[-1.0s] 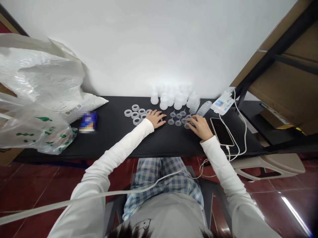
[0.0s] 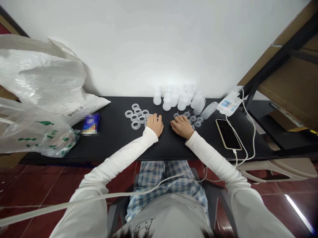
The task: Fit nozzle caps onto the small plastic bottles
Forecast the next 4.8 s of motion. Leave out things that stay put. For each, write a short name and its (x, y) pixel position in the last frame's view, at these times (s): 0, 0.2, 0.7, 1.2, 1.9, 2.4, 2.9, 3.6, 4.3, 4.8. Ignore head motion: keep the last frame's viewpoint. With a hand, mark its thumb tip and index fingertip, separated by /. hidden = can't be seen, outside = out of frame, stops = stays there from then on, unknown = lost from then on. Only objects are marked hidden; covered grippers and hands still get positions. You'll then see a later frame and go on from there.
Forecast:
clear silicone nozzle: hidden hidden (177, 103) (169, 113) (168, 115) (167, 115) (167, 116) (167, 114) stops
left hand: (161, 122)/(161, 117) (161, 123)/(165, 118) (171, 121)/(169, 117) (165, 110)/(163, 113) (168, 114)/(165, 114) (168, 113)/(163, 114) (169, 114)/(164, 115) (168, 113)/(164, 113) stops
right hand: (171, 124)/(172, 124) (173, 123)/(171, 122) (180, 101)/(177, 100) (169, 113)/(168, 110) (169, 114)/(166, 113) (167, 114)/(165, 113) (168, 114)/(165, 114) (166, 114)/(165, 113) (165, 113)/(164, 111) (166, 113)/(164, 111)

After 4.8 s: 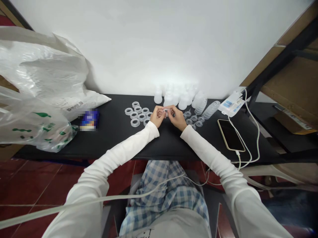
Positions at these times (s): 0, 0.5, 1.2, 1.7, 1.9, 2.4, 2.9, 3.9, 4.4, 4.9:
translucent screw ring: (166, 112) (165, 113) (166, 112) (167, 113) (167, 114) (167, 114) (172, 108) (175, 106) (173, 108) (173, 112)
clear silicone nozzle: (166, 111) (166, 112) (166, 112) (167, 113) (167, 114) (167, 113) (173, 107) (177, 106) (176, 107) hidden
frosted plastic bottle: (168, 99) (168, 99) (168, 99) (168, 99) (168, 99) (168, 99) (168, 99) (166, 106) (164, 110) (165, 114)
left hand: (168, 111)/(163, 110) (168, 111)/(163, 110) (166, 113)/(163, 111) (170, 114)/(163, 112) (169, 113)/(163, 112) (168, 112)/(163, 113) (167, 109)/(161, 101) (166, 111)/(167, 100) (167, 116)/(168, 105) (170, 120)/(170, 107)
right hand: (166, 111)/(165, 109) (166, 111)/(164, 109) (166, 111)/(165, 110) (164, 114)/(165, 111) (165, 113)/(165, 111) (165, 113)/(166, 111) (170, 108)/(172, 105) (175, 108)/(176, 105) (174, 109)/(173, 106) (172, 112)/(171, 109)

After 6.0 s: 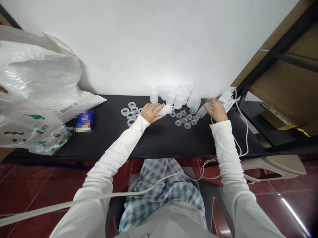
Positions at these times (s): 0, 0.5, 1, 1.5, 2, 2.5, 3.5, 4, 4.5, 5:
translucent screw ring: (170, 108) (172, 111) (171, 116) (170, 109) (164, 105) (115, 91) (120, 89) stops
clear silicone nozzle: (173, 108) (175, 110) (175, 115) hidden hidden hidden hidden hidden hidden hidden
frosted plastic bottle: (162, 110) (163, 113) (159, 121) (162, 112) (158, 106) (119, 98) (123, 97) stops
clear dome cap: (208, 105) (178, 108) (176, 115) (173, 109) (168, 105) (113, 87) (118, 85) stops
translucent screw ring: (132, 105) (132, 105) (132, 105) (132, 105) (132, 105) (132, 105) (139, 103) (143, 102) (163, 109) (164, 110)
left hand: (164, 115)/(163, 105) (167, 120)/(167, 106) (164, 111)/(169, 124) (168, 117)/(166, 106) (162, 109)/(160, 102) (122, 95)/(112, 92) (148, 105)/(146, 98) (146, 102)/(144, 100) (162, 103)/(161, 107) (165, 106)/(162, 108)
right hand: (204, 103)/(206, 102) (175, 109)/(174, 105) (171, 113)/(171, 110) (173, 100)/(172, 107) (171, 96)/(166, 103) (169, 115)/(170, 114) (167, 109)/(166, 107) (166, 108)/(164, 106) (167, 107)/(166, 106) (164, 110)/(165, 108)

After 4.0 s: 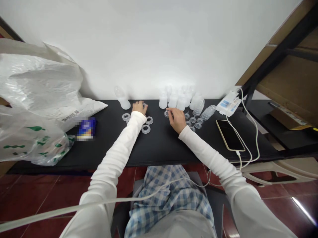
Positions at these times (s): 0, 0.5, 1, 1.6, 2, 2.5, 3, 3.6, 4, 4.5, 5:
translucent screw ring: (144, 106) (165, 112) stops
left hand: (147, 106)/(145, 104) (164, 106)/(163, 110) (167, 110)/(163, 112) (168, 112)/(164, 113) (167, 111)/(163, 111) (168, 113)/(164, 112) (168, 114)/(165, 111) (167, 113)/(165, 111) (166, 112)/(165, 111) (167, 112)/(165, 112) (168, 113)/(164, 114)

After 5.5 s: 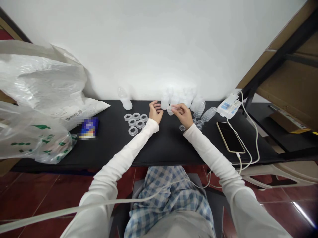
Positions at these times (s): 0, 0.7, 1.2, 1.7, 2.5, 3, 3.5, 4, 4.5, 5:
translucent screw ring: (170, 110) (175, 106) (170, 111) (168, 116) (170, 113) (168, 115) (177, 116) (182, 118) (174, 112) (171, 109)
frosted plastic bottle: (165, 101) (161, 107) (158, 112) (157, 115) (158, 114) (158, 115) (164, 115) (170, 120) (161, 114) (158, 112)
clear dome cap: hidden hidden hidden hidden hidden hidden hidden hidden (210, 104) (197, 102)
left hand: (164, 110)/(157, 102) (160, 114)/(160, 104) (154, 100)/(158, 112) (153, 105)/(155, 112) (154, 108)/(154, 109) (152, 104)/(155, 113) (164, 116)/(160, 109) (172, 128)/(168, 116) (162, 116)/(157, 111) (154, 109)/(155, 110)
right hand: (172, 109)/(172, 107) (177, 108)/(177, 105) (172, 114)/(172, 111) (172, 121)/(167, 121) (172, 115)/(170, 105) (171, 117)/(166, 117) (179, 108)/(175, 113) (182, 108)/(179, 115) (204, 99)/(207, 97) (196, 101)/(197, 96)

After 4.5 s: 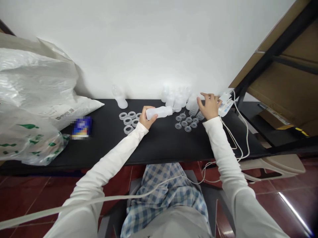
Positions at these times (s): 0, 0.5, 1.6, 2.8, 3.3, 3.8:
translucent screw ring: (170, 110) (167, 107) (171, 110) (134, 93) stops
frosted plastic bottle: (157, 113) (154, 111) (157, 111) (136, 101) stops
clear dome cap: (205, 103) (192, 101) (174, 110) (133, 89) stops
translucent screw ring: hidden hidden hidden (148, 116) (154, 112) (161, 107)
clear silicone nozzle: hidden hidden hidden hidden (171, 117) (168, 106)
left hand: (158, 115)/(153, 109) (150, 108)/(152, 109) (160, 114)/(155, 107) (147, 102)/(140, 103) (160, 118)/(159, 112) (157, 103)/(157, 107)
right hand: (199, 98)/(202, 96) (191, 100)/(192, 94) (175, 103)/(173, 109) (178, 127)/(176, 125) (171, 116)/(168, 118) (167, 104)/(166, 104)

